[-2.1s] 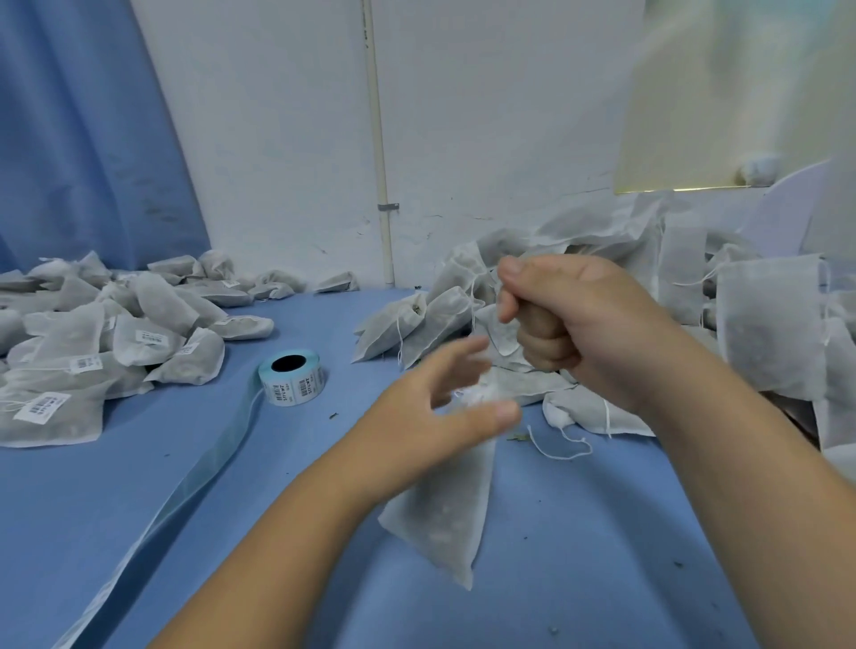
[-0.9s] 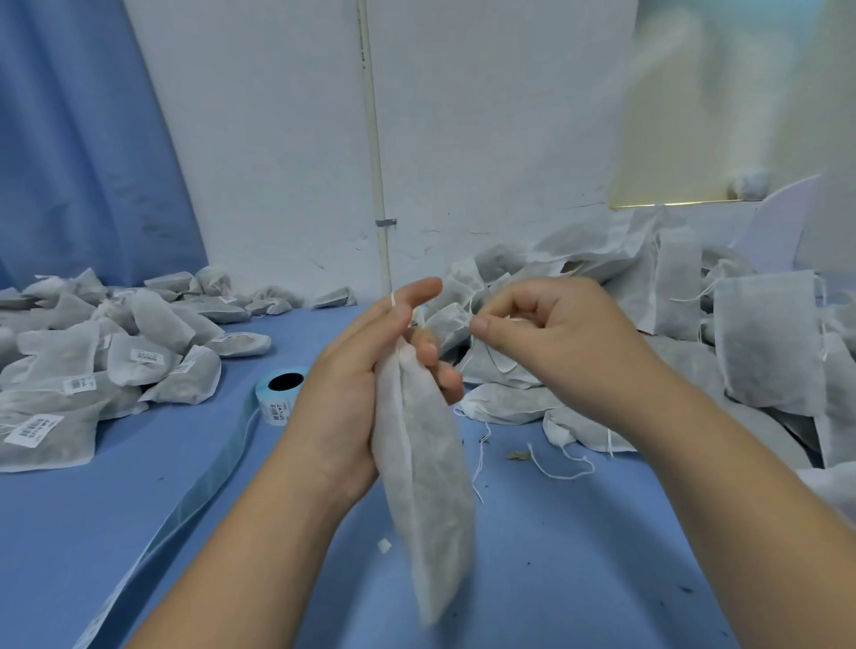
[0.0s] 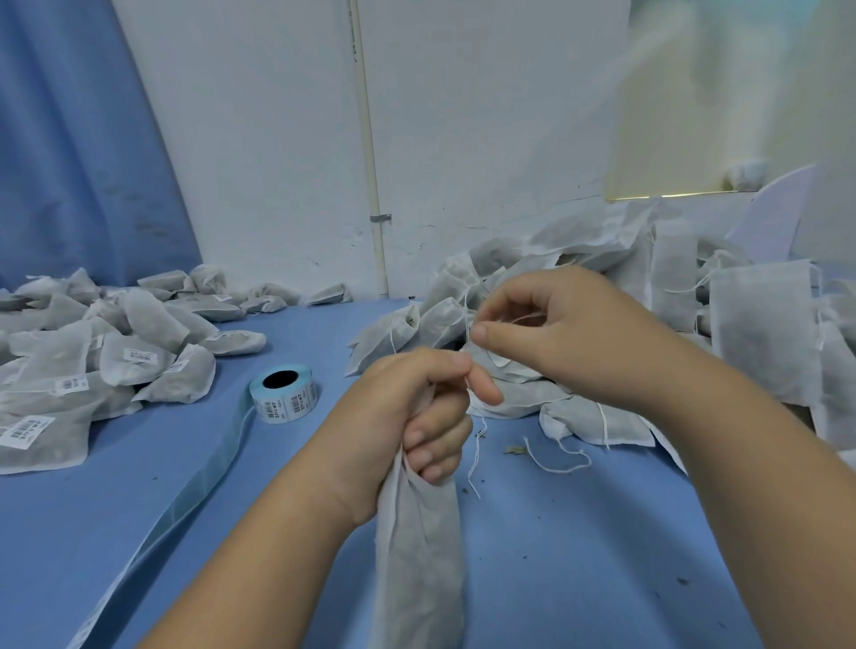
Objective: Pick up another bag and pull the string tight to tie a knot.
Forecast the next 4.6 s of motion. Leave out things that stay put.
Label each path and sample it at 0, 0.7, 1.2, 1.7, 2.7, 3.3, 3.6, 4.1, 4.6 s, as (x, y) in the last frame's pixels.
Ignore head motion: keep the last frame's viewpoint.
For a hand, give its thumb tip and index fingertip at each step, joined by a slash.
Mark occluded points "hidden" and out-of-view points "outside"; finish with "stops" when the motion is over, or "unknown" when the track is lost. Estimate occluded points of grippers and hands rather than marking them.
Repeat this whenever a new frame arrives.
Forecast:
white drawstring sachet bag: (420, 549) (410, 547) (437, 520) (416, 513) (418, 501) (405, 502) stops
left hand: (472, 368)/(487, 403) (449, 355)/(452, 396) (474, 363)/(483, 396) (478, 353)/(467, 380) (456, 329)/(442, 379) (461, 346)/(446, 394) (447, 342)/(445, 387) (447, 340)/(440, 388) (444, 334)/(434, 388)
right hand: (464, 327)/(470, 336) (459, 362)/(456, 377) (481, 388)/(485, 398) (487, 356)/(486, 368) (441, 352)/(449, 364) (453, 370)/(454, 378) (460, 336)/(456, 350) (453, 353)/(448, 360) (436, 368)/(439, 351)

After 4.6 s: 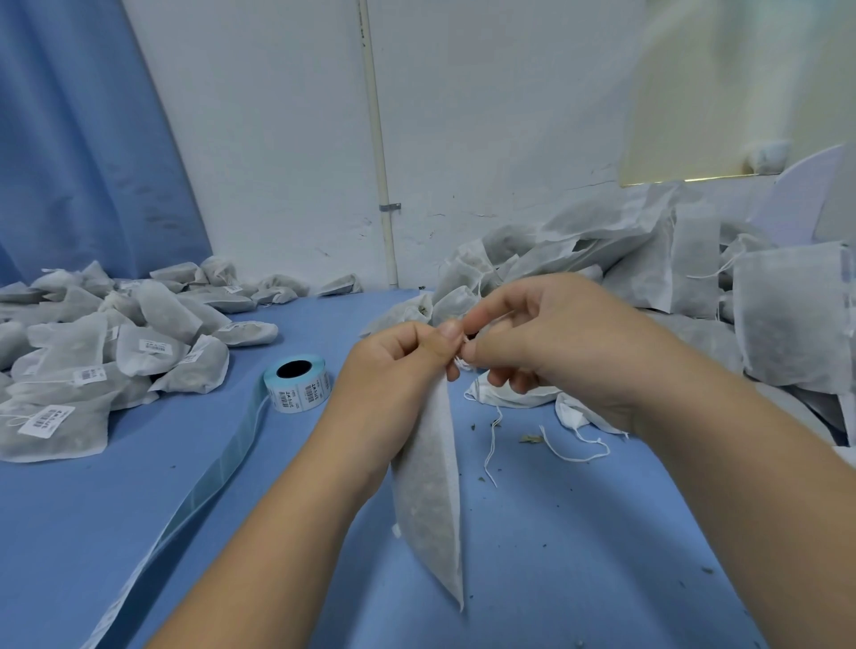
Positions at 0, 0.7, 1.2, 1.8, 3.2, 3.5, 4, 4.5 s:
white drawstring sachet bag: (429, 484) (416, 487) (434, 504) (436, 498) (437, 497) (438, 486) (408, 515) (400, 512)
left hand: (464, 320)/(454, 375) (468, 331)/(462, 380) (500, 371)/(481, 398) (489, 364)/(479, 391) (504, 369)/(486, 392) (467, 338)/(471, 372) (456, 406)/(456, 411) (455, 473)/(438, 486)
right hand: (455, 355)/(458, 338) (465, 356)/(475, 371) (466, 361)/(467, 365) (468, 357)/(468, 355) (483, 360)/(489, 369) (506, 339)/(519, 352) (533, 326)/(550, 337) (526, 318)/(529, 333)

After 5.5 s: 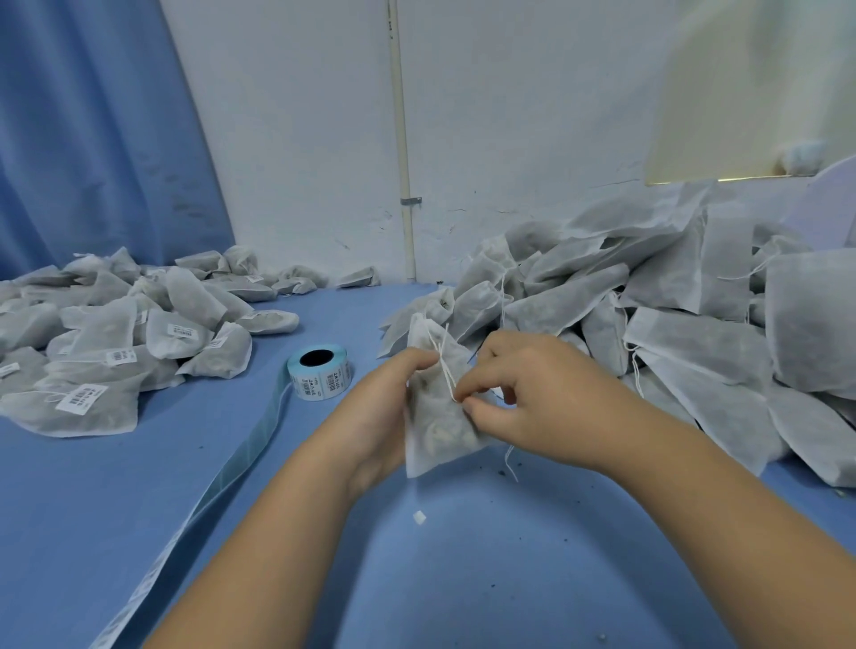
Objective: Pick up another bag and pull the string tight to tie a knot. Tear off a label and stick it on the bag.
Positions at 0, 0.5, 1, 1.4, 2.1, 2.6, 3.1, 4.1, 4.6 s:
white drawstring sachet bag: (440, 399) (382, 346) (75, 461) (14, 538) (44, 573) (56, 553) (68, 549) (2, 582) outside
white barcode label: hidden hidden (83, 648) (80, 636) (114, 564) (104, 572) (105, 589) (147, 542) (274, 517)
blue label roll strip: (230, 472) (230, 472) (230, 472) (78, 615) (114, 575) (123, 579) (130, 586) (149, 542) (179, 521)
left hand: (441, 368)/(472, 372) (390, 353)/(403, 345) (55, 468)/(50, 382) (22, 522)/outside (62, 579)/(95, 598) (95, 591)/(76, 615) (102, 598)/(100, 609) (50, 598)/(42, 621) outside/(26, 494)
right hand: (461, 396)/(444, 401) (442, 377)/(417, 364) (199, 504)/(221, 510) (162, 580)/(160, 554) (191, 535)/(181, 529) (150, 548)/(133, 547) (88, 591)/(98, 590) (210, 513)/(188, 529) (324, 493)/(308, 509)

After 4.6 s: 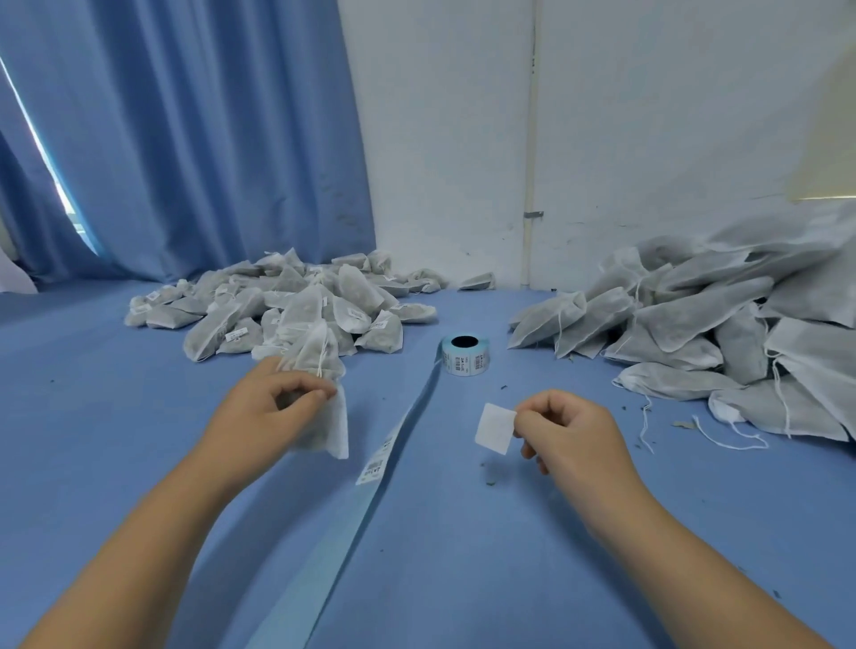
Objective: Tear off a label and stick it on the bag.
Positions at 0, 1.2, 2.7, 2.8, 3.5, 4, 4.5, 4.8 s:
white drawstring sachet bag: (313, 392) (625, 435) (626, 426) (630, 430) (618, 411) (617, 419) (648, 442) (614, 440)
white barcode label: (495, 428) (684, 404) (711, 394) (704, 392) (658, 406) (644, 402) (685, 428) (653, 424)
left hand: (322, 391)/(340, 395) (645, 436)/(667, 386) (639, 411)/(647, 382) (647, 418)/(651, 374) (675, 423)/(642, 357) (637, 402)/(627, 355) (675, 412)/(663, 395) (629, 386)/(641, 408)
right hand: (517, 424)/(512, 429) (695, 404)/(701, 411) (725, 391)/(725, 397) (717, 393)/(718, 400) (663, 414)/(649, 411) (667, 398)/(660, 379) (666, 397)/(663, 411) (635, 426)/(627, 416)

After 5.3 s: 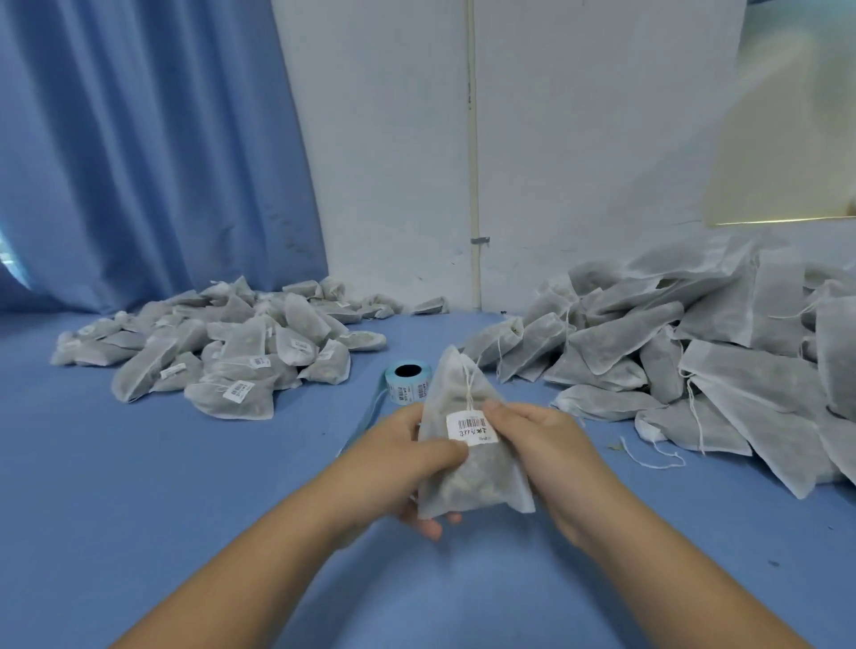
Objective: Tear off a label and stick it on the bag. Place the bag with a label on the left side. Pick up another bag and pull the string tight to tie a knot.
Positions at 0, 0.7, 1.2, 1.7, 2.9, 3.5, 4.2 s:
white drawstring sachet bag: (471, 442) (286, 320) stops
white drawstring sachet bag: hidden hidden hidden hidden (701, 263) (610, 346) (569, 409)
left hand: (465, 451)/(475, 435) (279, 325)/(271, 308) (461, 385)/(476, 375) (520, 429)/(540, 422) (527, 433)/(549, 427) (531, 404)/(539, 394) (596, 450)/(583, 377)
right hand: (480, 403)/(462, 423) (371, 402)/(356, 414) (464, 431)/(453, 441) (583, 434)/(575, 437) (717, 269)/(701, 272) (649, 348)/(624, 328) (595, 452)/(561, 405)

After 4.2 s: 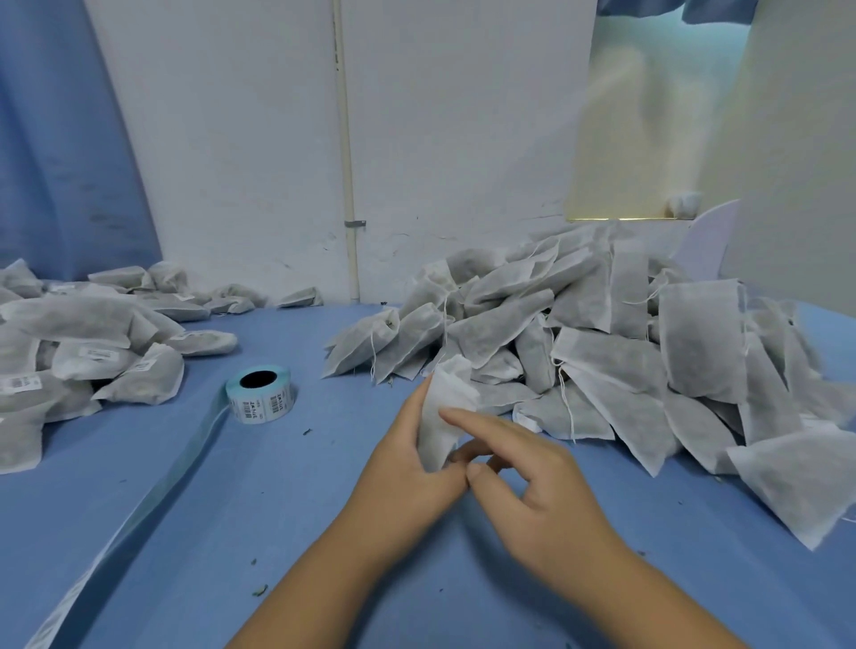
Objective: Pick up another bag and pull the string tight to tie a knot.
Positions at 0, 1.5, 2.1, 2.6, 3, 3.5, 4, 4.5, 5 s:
white drawstring sachet bag: (445, 418) (425, 493) (433, 521) (463, 533) (416, 549) (440, 559) (441, 551) (417, 560) (418, 591)
left hand: (477, 463)/(461, 376) (461, 458)/(462, 487) (507, 505)/(522, 510) (463, 375)/(488, 378) (558, 424)/(579, 460) (509, 399)/(512, 466) (478, 394)/(515, 385) (479, 426)/(513, 426) (523, 454)/(532, 499)
right hand: (476, 468)/(435, 417) (520, 431)/(547, 462) (604, 358)/(616, 388) (574, 381)/(567, 405) (583, 388)/(576, 405) (534, 404)/(538, 426) (505, 420)/(512, 433) (503, 436)/(502, 448) (521, 440)/(522, 452)

